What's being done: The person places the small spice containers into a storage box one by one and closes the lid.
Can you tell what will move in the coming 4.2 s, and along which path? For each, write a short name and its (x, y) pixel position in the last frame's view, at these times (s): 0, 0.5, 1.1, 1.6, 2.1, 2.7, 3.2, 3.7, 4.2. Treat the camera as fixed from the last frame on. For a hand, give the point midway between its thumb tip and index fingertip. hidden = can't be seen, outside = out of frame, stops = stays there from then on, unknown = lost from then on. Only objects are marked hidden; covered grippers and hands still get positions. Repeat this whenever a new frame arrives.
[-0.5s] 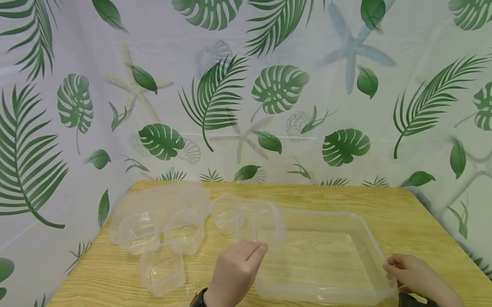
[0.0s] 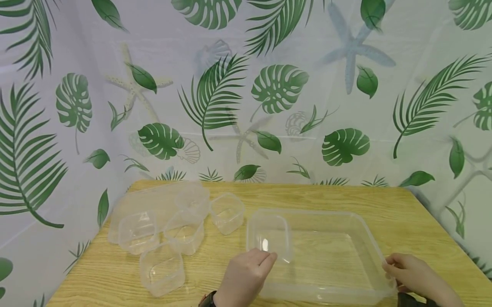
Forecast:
small clear plastic spice container: (270, 236) (274, 251) (274, 257) (274, 259) (276, 260) stops
left hand: (278, 249) (282, 256) (284, 260) (283, 263) (278, 257) (275, 262) (280, 275) (291, 280) (303, 284)

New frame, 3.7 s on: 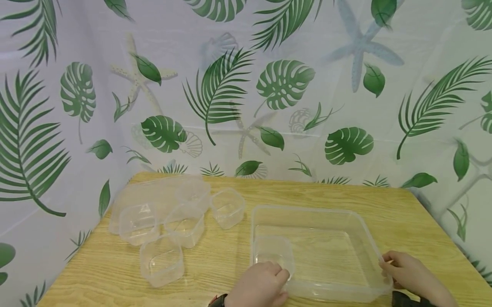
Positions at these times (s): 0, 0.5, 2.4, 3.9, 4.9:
small clear plastic spice container: (274, 257) (275, 259) (359, 265) stops
left hand: (290, 276) (303, 281) (386, 282) (372, 292) (286, 235)

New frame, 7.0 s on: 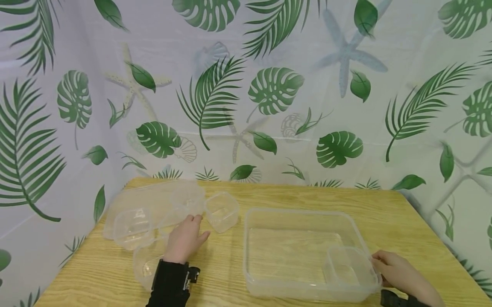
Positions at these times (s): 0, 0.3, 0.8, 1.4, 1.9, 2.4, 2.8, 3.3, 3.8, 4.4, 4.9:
small clear plastic spice container: (171, 229) (171, 229) (180, 229) (180, 229) (181, 226) (182, 223) (184, 217) (194, 209) (221, 204) (252, 211) (270, 234)
left hand: (217, 219) (211, 224) (206, 227) (203, 227) (201, 226) (201, 222) (204, 214) (222, 212) (245, 216) (269, 223) (284, 241)

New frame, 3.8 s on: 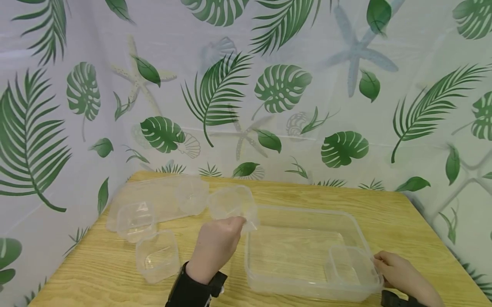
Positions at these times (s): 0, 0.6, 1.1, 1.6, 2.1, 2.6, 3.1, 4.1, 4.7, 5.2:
small clear plastic spice container: (233, 209) (264, 215) (282, 234) (283, 245) (279, 249) (279, 249) (279, 251) (286, 250) (290, 245) (292, 239)
left hand: (251, 217) (276, 225) (290, 242) (288, 249) (284, 250) (286, 254) (283, 245) (282, 251) (279, 253) (284, 249)

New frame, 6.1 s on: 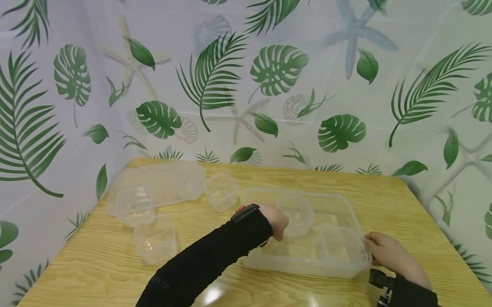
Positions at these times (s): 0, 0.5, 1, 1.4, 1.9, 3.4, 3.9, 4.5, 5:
small clear plastic spice container: (295, 215) (302, 214) (313, 215) (319, 215) (327, 215) (332, 215) stops
left hand: (280, 225) (289, 222) (296, 226) (302, 228) (316, 227) (322, 226) (322, 226) (322, 227) (286, 202)

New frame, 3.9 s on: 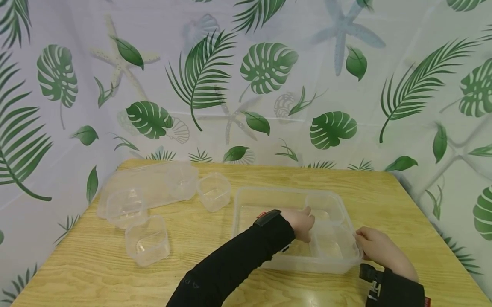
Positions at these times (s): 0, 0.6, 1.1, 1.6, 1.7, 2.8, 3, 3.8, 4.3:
left hand: (314, 223) (314, 224) (277, 200) (235, 196) (232, 196) (212, 202) (212, 203) unknown

